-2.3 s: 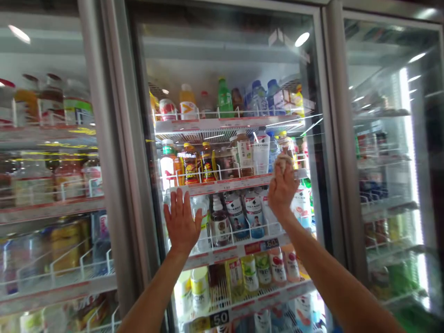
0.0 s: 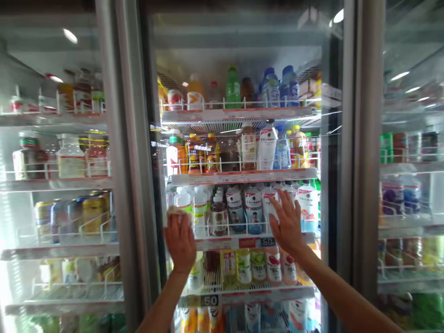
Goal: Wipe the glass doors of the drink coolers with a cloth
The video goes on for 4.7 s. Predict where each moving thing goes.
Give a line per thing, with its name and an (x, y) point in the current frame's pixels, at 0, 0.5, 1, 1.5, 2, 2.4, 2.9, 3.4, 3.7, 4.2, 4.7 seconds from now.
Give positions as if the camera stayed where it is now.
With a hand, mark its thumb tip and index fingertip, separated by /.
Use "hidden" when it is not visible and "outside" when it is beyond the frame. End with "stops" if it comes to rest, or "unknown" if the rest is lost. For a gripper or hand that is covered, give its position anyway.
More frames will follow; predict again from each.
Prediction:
small beige cloth: (176, 216) (252, 202) (322, 204) (263, 125) (257, 158) (233, 187) (192, 152) (201, 160) (299, 114) (291, 117) (220, 163)
left hand: (199, 234)/(200, 221) (239, 218)/(249, 206) (304, 202)/(325, 196) (272, 161)/(284, 148) (240, 160)/(252, 153) (214, 181)/(229, 176) (192, 183)/(203, 174) (182, 192)/(172, 170) (181, 176)/(170, 156) (185, 179)/(171, 159) (184, 180)/(170, 160)
right hand: (271, 213)/(268, 196) (299, 219)/(296, 202) (343, 218)/(341, 200) (324, 205)/(322, 189) (280, 173)/(277, 159) (256, 175)/(252, 163) (242, 182)/(236, 166) (187, 187)/(186, 168) (274, 135)/(275, 115) (270, 139)/(274, 122) (242, 175)/(236, 159)

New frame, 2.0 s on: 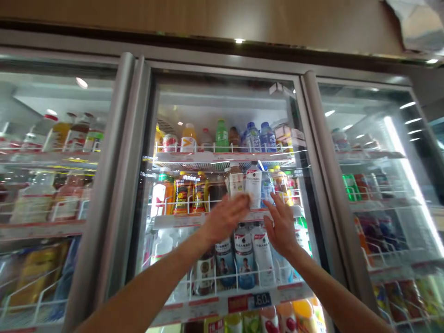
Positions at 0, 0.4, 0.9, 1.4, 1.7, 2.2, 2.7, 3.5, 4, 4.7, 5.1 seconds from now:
small beige cloth: (243, 201) (221, 233) (180, 195) (188, 202) (276, 162) (270, 165) (208, 204) (160, 245) (169, 291) (274, 280) (257, 301)
left hand: (227, 202)/(239, 195) (201, 225)/(217, 220) (177, 229)/(189, 218) (164, 241)/(157, 216) (165, 221)/(156, 200) (169, 224)/(157, 203) (168, 226)/(156, 204) (144, 300)/(139, 274) (156, 318)/(151, 288) outside/(157, 328) outside
right hand: (267, 216)/(262, 201) (244, 218)/(239, 205) (230, 227)/(223, 210) (170, 235)/(172, 212) (257, 178)/(257, 162) (255, 183)/(257, 167) (229, 218)/(224, 201) (172, 275)/(167, 255) (194, 311)/(185, 288) (251, 311)/(256, 283) outside/(239, 309)

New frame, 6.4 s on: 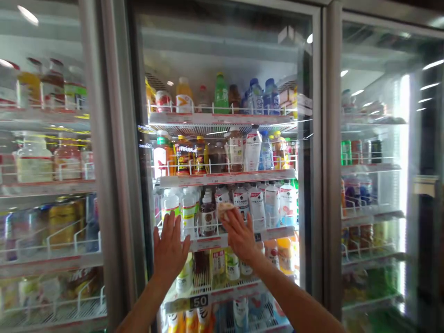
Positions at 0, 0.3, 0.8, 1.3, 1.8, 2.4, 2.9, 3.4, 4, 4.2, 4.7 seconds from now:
small beige cloth: (225, 211) (239, 176) (199, 178) (191, 120) (249, 121) (267, 103) (238, 98) (206, 139) (212, 155) (261, 131) (215, 175)
left hand: (186, 235)/(179, 216) (177, 224)/(168, 206) (172, 209)/(162, 191) (158, 187)/(146, 166) (176, 158)/(169, 141) (175, 140)/(162, 124) (175, 142)/(161, 126) (174, 161)/(165, 144) (180, 173)/(170, 152) (183, 181)/(174, 161) (195, 193)/(188, 174)
right hand: (244, 218)/(237, 203) (239, 199)/(237, 183) (211, 192)/(202, 176) (182, 156)/(173, 139) (244, 139)/(243, 126) (253, 126)/(249, 112) (233, 130)/(227, 114) (219, 152)/(209, 138) (230, 165)/(221, 152) (239, 160)/(235, 144) (239, 179)/(230, 165)

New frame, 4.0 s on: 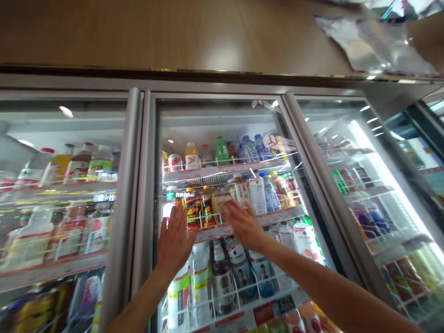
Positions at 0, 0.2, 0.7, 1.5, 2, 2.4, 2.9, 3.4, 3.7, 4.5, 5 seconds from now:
small beige cloth: (225, 203) (265, 176) (229, 224) (278, 198) (256, 225) (249, 263) (290, 229) (236, 281) (205, 226) (194, 244) (231, 210)
left hand: (195, 227)/(186, 207) (199, 237)/(191, 216) (212, 249)/(205, 228) (212, 249)/(206, 228) (214, 265)/(210, 245) (218, 287)/(216, 264) (218, 292)/(216, 268) (216, 315)/(219, 288) outside/(177, 302) (186, 261)/(184, 239) (195, 249)/(188, 229)
right hand: (243, 211)/(233, 199) (251, 205)/(244, 190) (254, 225)/(243, 211) (271, 227)/(263, 212) (270, 246)/(260, 231) (270, 268)/(258, 253) (283, 268)/(273, 249) (256, 283)/(239, 273) (220, 263)/(206, 250) (208, 245)/(193, 238) (241, 236)/(228, 225)

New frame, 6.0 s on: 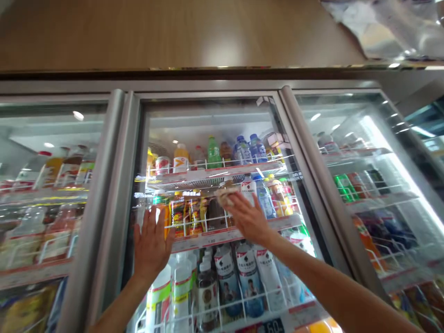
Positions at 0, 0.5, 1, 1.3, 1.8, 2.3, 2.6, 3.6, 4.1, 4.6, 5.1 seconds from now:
small beige cloth: (226, 196) (251, 156) (174, 201) (185, 196) (198, 230) (168, 193) (176, 170) (198, 158) (228, 190) (191, 195) (167, 181)
left hand: (172, 229)/(163, 209) (173, 228)/(164, 209) (170, 230)/(162, 211) (184, 211)/(184, 194) (194, 209)/(192, 207) (175, 186)/(171, 176) (193, 182)/(196, 173) (220, 177)/(224, 162) (208, 198)/(215, 185) (194, 211)/(201, 196) (190, 199)/(192, 184)
right hand: (243, 202)/(233, 191) (238, 182)/(232, 168) (194, 204)/(182, 194) (189, 228)/(182, 213) (233, 226)/(226, 213) (258, 221)/(252, 207) (260, 223)/(253, 210) (281, 209)/(278, 196) (280, 210)/(278, 197) (279, 213)/(278, 197) (279, 221)/(278, 204)

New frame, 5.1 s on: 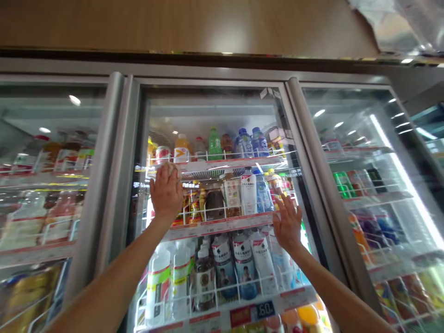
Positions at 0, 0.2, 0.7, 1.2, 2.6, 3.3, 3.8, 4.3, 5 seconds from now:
small beige cloth: (168, 170) (247, 215) (281, 246) (221, 190) (192, 191) (266, 222) (270, 207) (258, 276) (219, 325)
left hand: (191, 189)/(193, 174) (235, 223)/(246, 211) (267, 248)/(284, 238) (227, 226)/(238, 213) (195, 220)/(207, 208) (260, 230)/(272, 218) (279, 253)/(289, 235) (241, 273)/(256, 258) (200, 316)/(218, 304)
right hand: (277, 214)/(277, 197) (277, 213)/(277, 198) (292, 223)/(293, 204) (286, 234)/(283, 216) (268, 246)/(262, 228) (304, 252)/(297, 232) (324, 261)/(316, 239) (288, 263)/(281, 243) (247, 267)/(238, 250)

